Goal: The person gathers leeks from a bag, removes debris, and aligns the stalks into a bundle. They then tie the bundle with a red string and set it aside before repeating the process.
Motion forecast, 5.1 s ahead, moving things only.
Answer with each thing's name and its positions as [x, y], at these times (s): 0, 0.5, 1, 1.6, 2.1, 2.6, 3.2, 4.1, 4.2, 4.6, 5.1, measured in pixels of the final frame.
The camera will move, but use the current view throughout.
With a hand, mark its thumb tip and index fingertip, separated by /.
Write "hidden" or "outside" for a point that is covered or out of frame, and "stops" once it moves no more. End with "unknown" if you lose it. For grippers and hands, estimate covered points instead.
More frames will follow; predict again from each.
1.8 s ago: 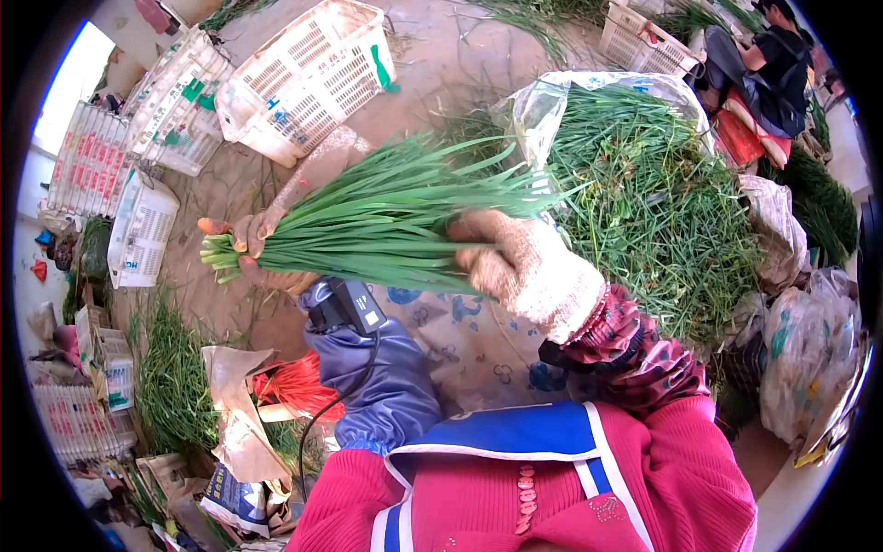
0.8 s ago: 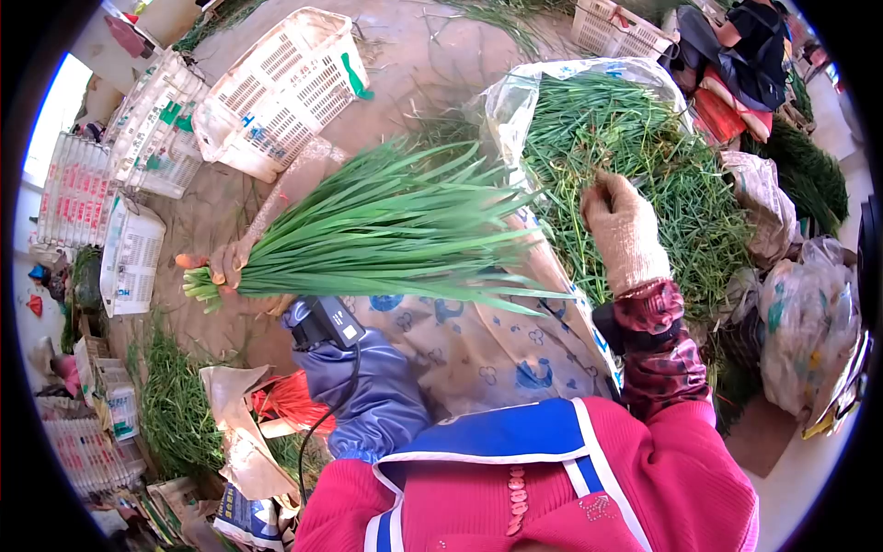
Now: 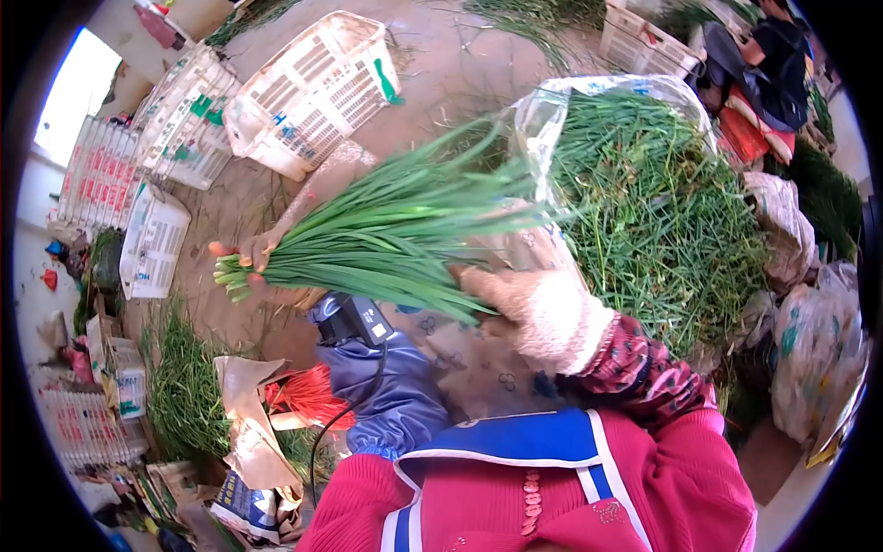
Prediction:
bunch of green leeks: [370, 235] [357, 255] [358, 256] [343, 215] [327, 114] [328, 116] [308, 87] [430, 110] [432, 123] [329, 206] [342, 214]
red string: hidden hidden hidden hidden hidden hidden hidden [269, 289] [269, 289] [321, 288] [305, 252]
left hand: [251, 282]/[214, 247] [253, 285]/[239, 268] [255, 283]/[252, 265] [238, 184]/[221, 165] [234, 50]/[223, 34] [270, 22]/outside [250, 66]/[250, 47] [248, 224]/[250, 216] [311, 277]/[312, 268] [387, 340]/[384, 323] [331, 274]/[329, 269]
right hand: [496, 314]/[466, 272] [584, 205]/[575, 179] [457, 225]/[455, 214] [565, 241]/[560, 197] [439, 157]/[412, 99] [465, 87]/[463, 62] [336, 131]/[308, 44] [414, 112]/[391, 100] [420, 125]/[397, 112] [329, 199]/[305, 187] [335, 226]/[311, 207]

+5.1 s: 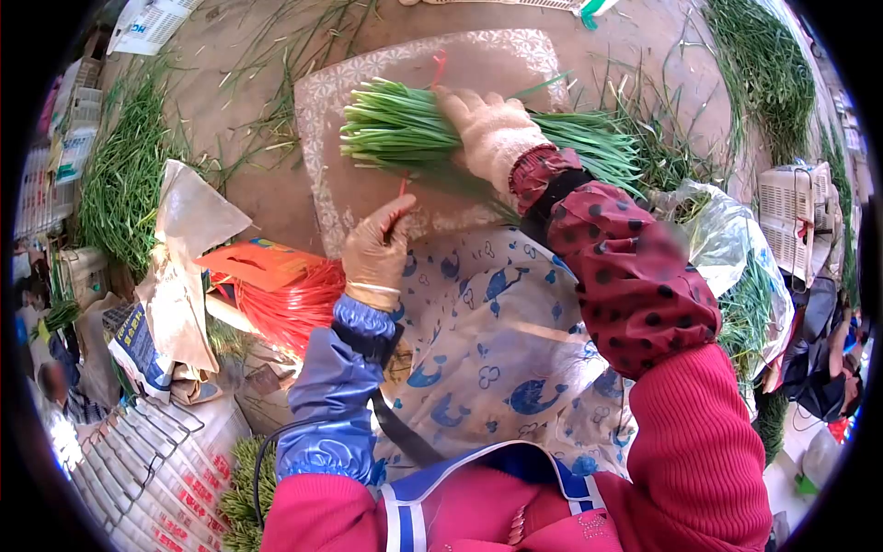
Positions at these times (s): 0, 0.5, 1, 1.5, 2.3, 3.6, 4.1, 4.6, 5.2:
bunch of green leeks: [476, 131] [479, 135] [479, 135] [543, 120] stops
bunch of green leeks: hidden hidden hidden hidden hidden [751, 306] [748, 305] [762, 326] [765, 342]
left hand: [409, 218]/[408, 204] [412, 168]/[417, 178] [196, 205]/[216, 192] [426, 132]/[418, 110] [416, 127]/[468, 32] [750, 310]/[765, 270] [742, 301]/[748, 266] [753, 328]/[761, 306] [743, 344]/[770, 306]
right hand: [461, 149]/[445, 92] [457, 165]/[444, 93] [464, 156]/[442, 96] [477, 160]/[457, 107] outside [746, 337]/[757, 326] [741, 338]/[756, 327] [753, 386]/[762, 379] [764, 360]/[775, 364]

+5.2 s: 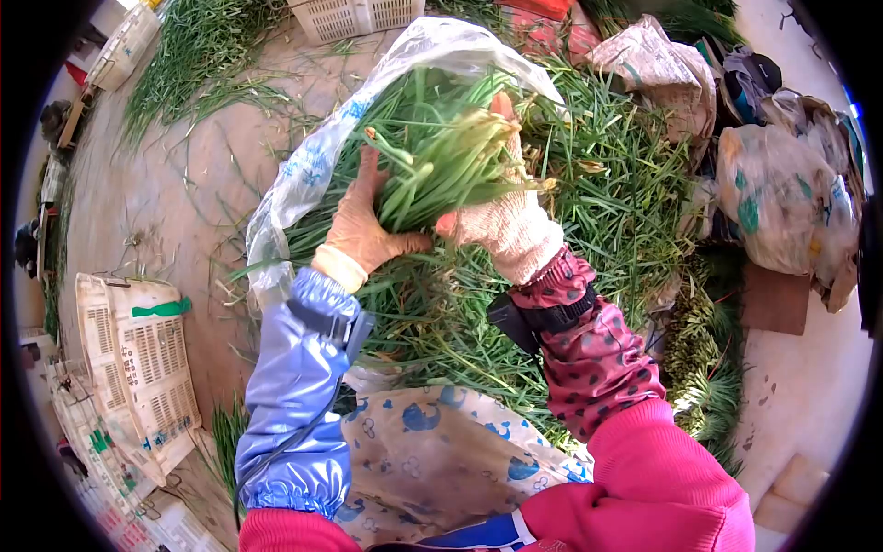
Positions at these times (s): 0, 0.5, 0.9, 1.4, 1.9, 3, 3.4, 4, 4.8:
bunch of green leeks: [428, 172] [384, 261] [402, 296] [424, 288] [417, 265] [622, 356] [519, 506] [496, 544] [397, 339]
left hand: [431, 240]/[372, 142] [378, 261]/[387, 242] [389, 205]/[405, 166] [439, 195]/[439, 189] [267, 288]/[289, 226] outside/[589, 474] [502, 487]/[511, 440] [600, 528]/[585, 498] [426, 400]/[309, 307]
right hand: [434, 232]/[497, 102] [363, 303]/[358, 252] [381, 337]/[379, 299] [396, 315]/[400, 290] [409, 279]/[428, 242] [752, 332]/[752, 304] [690, 489]/[686, 451] [627, 530]/[679, 428] [350, 379]/[322, 313]

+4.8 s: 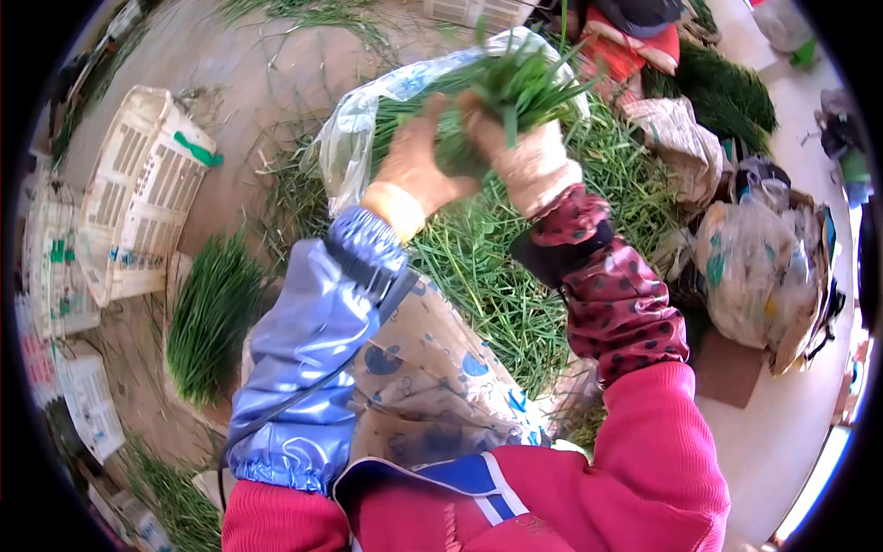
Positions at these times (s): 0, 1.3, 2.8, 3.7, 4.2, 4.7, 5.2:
bunch of green leeks: [490, 117] [584, 205] [760, 248] [451, 301] [459, 396] [408, 355] [414, 340]
left hand: [470, 185]/[440, 100] [356, 373]/[361, 353] [480, 369]/[496, 337] [464, 361]/[474, 332] [445, 478]/[450, 433] [399, 428]/[397, 396] [379, 381]/[377, 324]
right hand: [472, 107]/[471, 84] [671, 118]/[634, 106] [840, 190]/[821, 169] [500, 407]/[462, 352] [595, 236]/[568, 226] [547, 342]/[558, 259] [557, 267]/[561, 249]

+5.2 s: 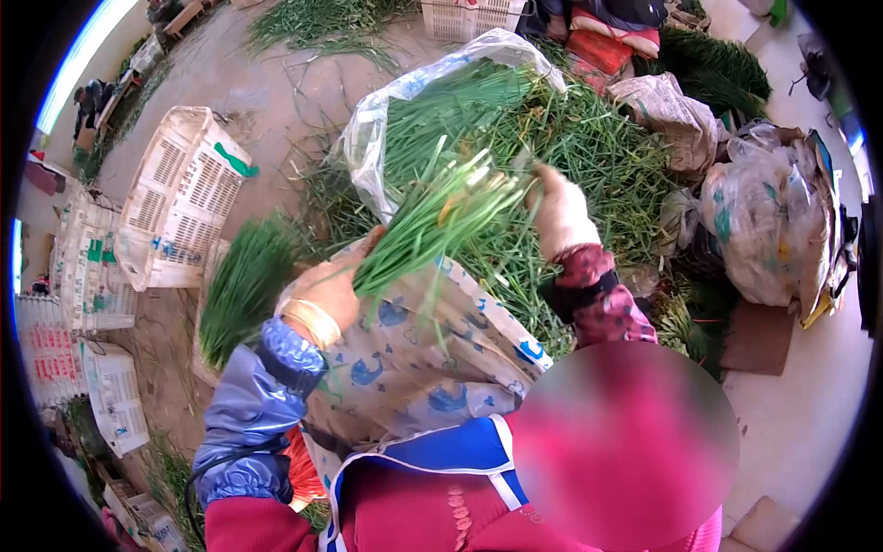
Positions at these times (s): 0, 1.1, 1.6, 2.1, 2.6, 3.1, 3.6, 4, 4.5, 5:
bunch of green leeks: [407, 241] [393, 235] [376, 218] [368, 224] [389, 230] [403, 233] [410, 246] [418, 251] [405, 276] [455, 302]
left hand: [376, 278]/[377, 228] [360, 275]/[344, 223] [353, 271]/[324, 216] [340, 265]/[318, 218] [355, 262]/[328, 215] [373, 265]/[339, 218] [372, 273]/[350, 219] [375, 270]/[354, 223] [342, 284]/[363, 239] [381, 279]/[432, 250]
right hand: [531, 188]/[533, 174] [628, 151]/[622, 148] [423, 295]/[419, 302] [664, 348]/[629, 374] [524, 232]/[514, 189] [575, 191]/[576, 183] [487, 249]/[482, 232] [565, 199]/[549, 182] [650, 177]/[649, 170] [467, 244]/[454, 224]

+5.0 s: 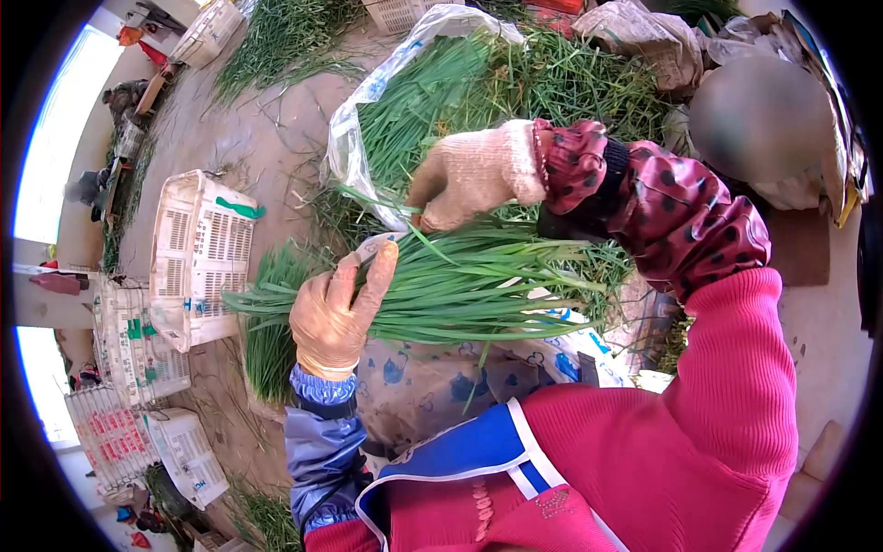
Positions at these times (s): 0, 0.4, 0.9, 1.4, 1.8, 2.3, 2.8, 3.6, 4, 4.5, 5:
bunch of green leeks: [435, 290] [414, 276] [379, 241] [380, 231] [402, 245] [405, 254] [391, 236] [391, 260] [395, 277] [379, 274] [337, 257]
left hand: [361, 285]/[393, 245] [353, 291]/[345, 249] [359, 291]/[362, 272] [379, 300]/[372, 271] [381, 329]/[387, 269] [370, 336]/[391, 288] [381, 337]/[392, 271] [378, 357]/[395, 293] [376, 375]/[386, 301] [359, 347]/[380, 310] [341, 333]/[357, 305]
right hand: [430, 229]/[421, 212] [532, 84]/[511, 92] [426, 170]/[410, 154] [434, 156]/[382, 121] [456, 132]/[427, 106] [544, 106]/[534, 78] [427, 119]/[407, 89] [398, 140]/[397, 121] outside [446, 80]/[444, 71] [534, 116]/[528, 97]

